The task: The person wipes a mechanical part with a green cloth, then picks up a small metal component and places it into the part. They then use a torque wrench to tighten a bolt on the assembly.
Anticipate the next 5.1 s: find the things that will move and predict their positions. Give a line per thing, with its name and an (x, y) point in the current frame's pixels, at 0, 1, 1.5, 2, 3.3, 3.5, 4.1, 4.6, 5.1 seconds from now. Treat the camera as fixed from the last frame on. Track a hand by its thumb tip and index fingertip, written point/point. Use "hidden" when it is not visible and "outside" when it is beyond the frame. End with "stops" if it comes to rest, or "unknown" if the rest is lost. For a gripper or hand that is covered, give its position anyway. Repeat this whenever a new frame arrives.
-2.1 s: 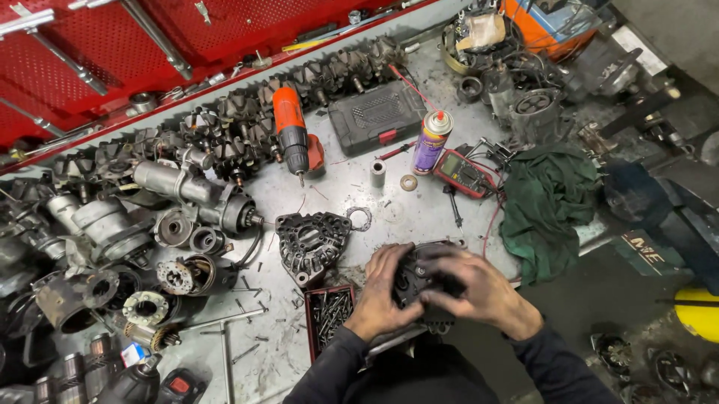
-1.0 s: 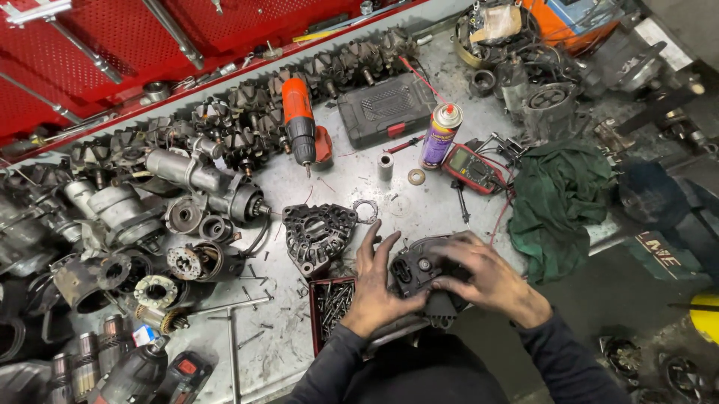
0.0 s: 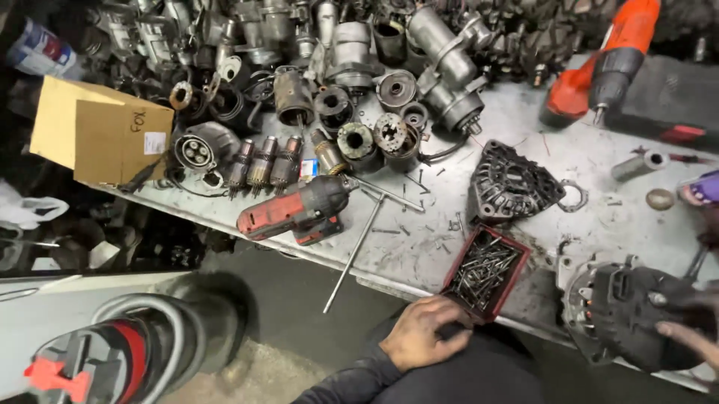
alternator with black plastic cover: (631, 314) (631, 314) hidden hidden (645, 318) (634, 314) (634, 312) (625, 309) (622, 310)
small T-handle socket wrench: hidden outside outside outside outside outside (705, 294) (697, 306) (694, 275)
left hand: (467, 340)/(468, 327) (496, 58)/(496, 59) outside outside (674, 318)/(699, 275) (670, 307)/(682, 271) (677, 306)/(684, 270) (676, 304)/(687, 273) (676, 298)/(693, 267)
right hand: (662, 326)/(674, 297) (653, 303)/(660, 279) unknown

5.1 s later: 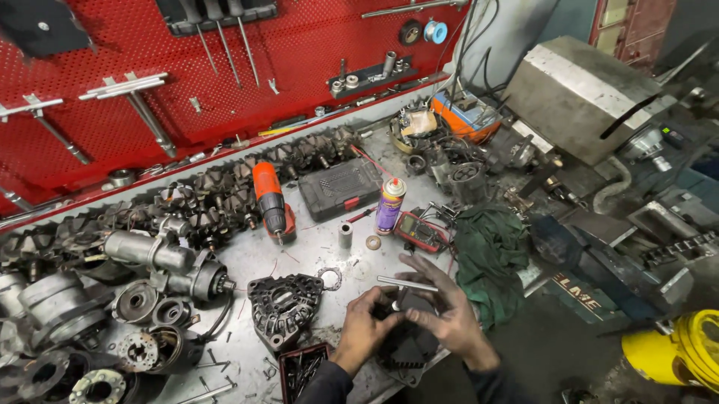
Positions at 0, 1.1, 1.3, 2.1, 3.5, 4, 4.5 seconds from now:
alternator with black plastic cover: (407, 340) (386, 352) (391, 351) (400, 346) (411, 322) stops
small T-handle socket wrench: (403, 291) (385, 342) (409, 354) (421, 346) (339, 190) stops
left hand: (403, 315)/(394, 291) (373, 374)/(385, 293) (374, 359)/(416, 314) (408, 375)/(398, 317) (328, 203)/(325, 206) (340, 223)/(337, 223) (230, 355)/(226, 350)
right hand: (405, 313)/(407, 263) (378, 340)/(380, 323) (377, 341)/(388, 327) (397, 336)/(402, 325) unknown

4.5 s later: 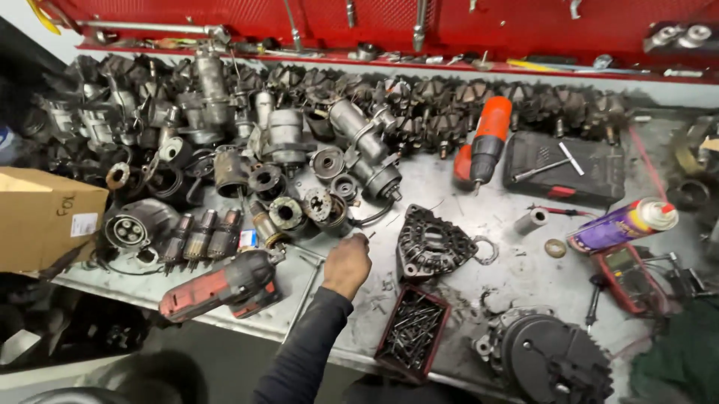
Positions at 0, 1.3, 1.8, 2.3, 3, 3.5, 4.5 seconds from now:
green cloth: (680, 365) (680, 365) outside outside outside stops
long screwdriver with reddish handle: hidden hidden (706, 331) (706, 331) (657, 329) outside outside
left hand: (366, 248)/(365, 241) (313, 314)/(300, 302) (409, 330)/(408, 319) (448, 343)/(450, 333) (418, 357)/(418, 347) (421, 354)/(420, 343) (443, 375)/(445, 364)

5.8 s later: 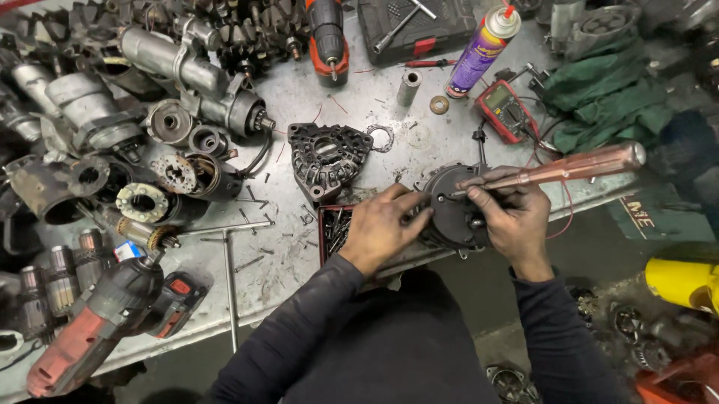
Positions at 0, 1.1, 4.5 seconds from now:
alternator with black plastic cover: (455, 208) (476, 213) (476, 213)
long screwdriver with reddish handle: (545, 174) (506, 165) (457, 164)
left hand: (433, 214)/(427, 199) (362, 167)/(346, 166) (463, 141)/(458, 101)
right hand: (472, 189)/(478, 181) (448, 193)/(456, 178) (447, 182)/(456, 170)

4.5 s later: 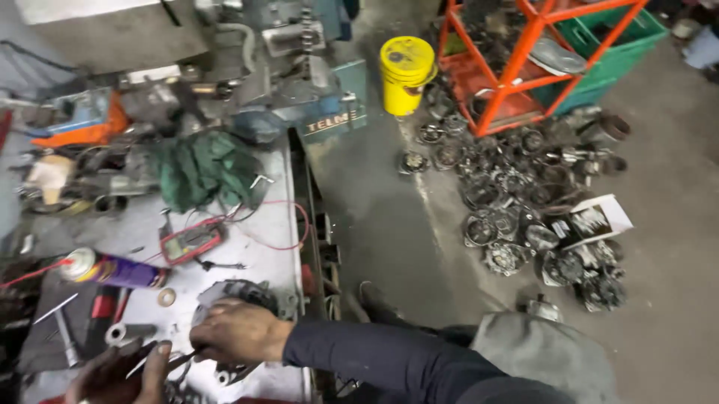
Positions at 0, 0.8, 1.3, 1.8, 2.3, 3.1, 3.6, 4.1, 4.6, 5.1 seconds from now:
alternator with black plastic cover: (242, 314) (242, 314) (242, 314) (242, 314) (265, 320) (264, 311) (259, 318) (266, 320) (263, 313) (263, 310)
long screwdriver with reddish handle: (174, 362) (179, 344) (183, 329) (197, 344) (178, 365) (209, 314) (193, 311) (179, 308) (233, 266) (222, 270)
left hand: (154, 354)/(117, 354) (184, 316)/(156, 331) (213, 335)/(201, 308) (233, 361)/(210, 327) (290, 381)/(237, 359) (283, 350)/(231, 303) (287, 346)/(216, 303) (292, 337)/(217, 306) stops
right hand: (202, 361)/(199, 346) (227, 335)/(217, 324) (187, 332)/(151, 321) (167, 369)/(186, 332) (163, 366)/(193, 333) (217, 303)/(205, 295) (179, 315)/(188, 302) (147, 276)/(182, 292) (228, 260)/(236, 235) (222, 270)/(226, 240)

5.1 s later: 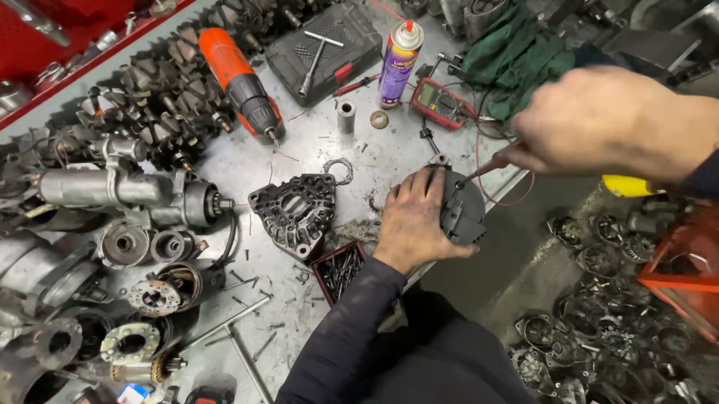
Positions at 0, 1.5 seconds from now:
left hand: (471, 255)/(436, 168) (465, 259)/(457, 184)
right hand: (512, 161)/(540, 140) (533, 169)/(538, 138)

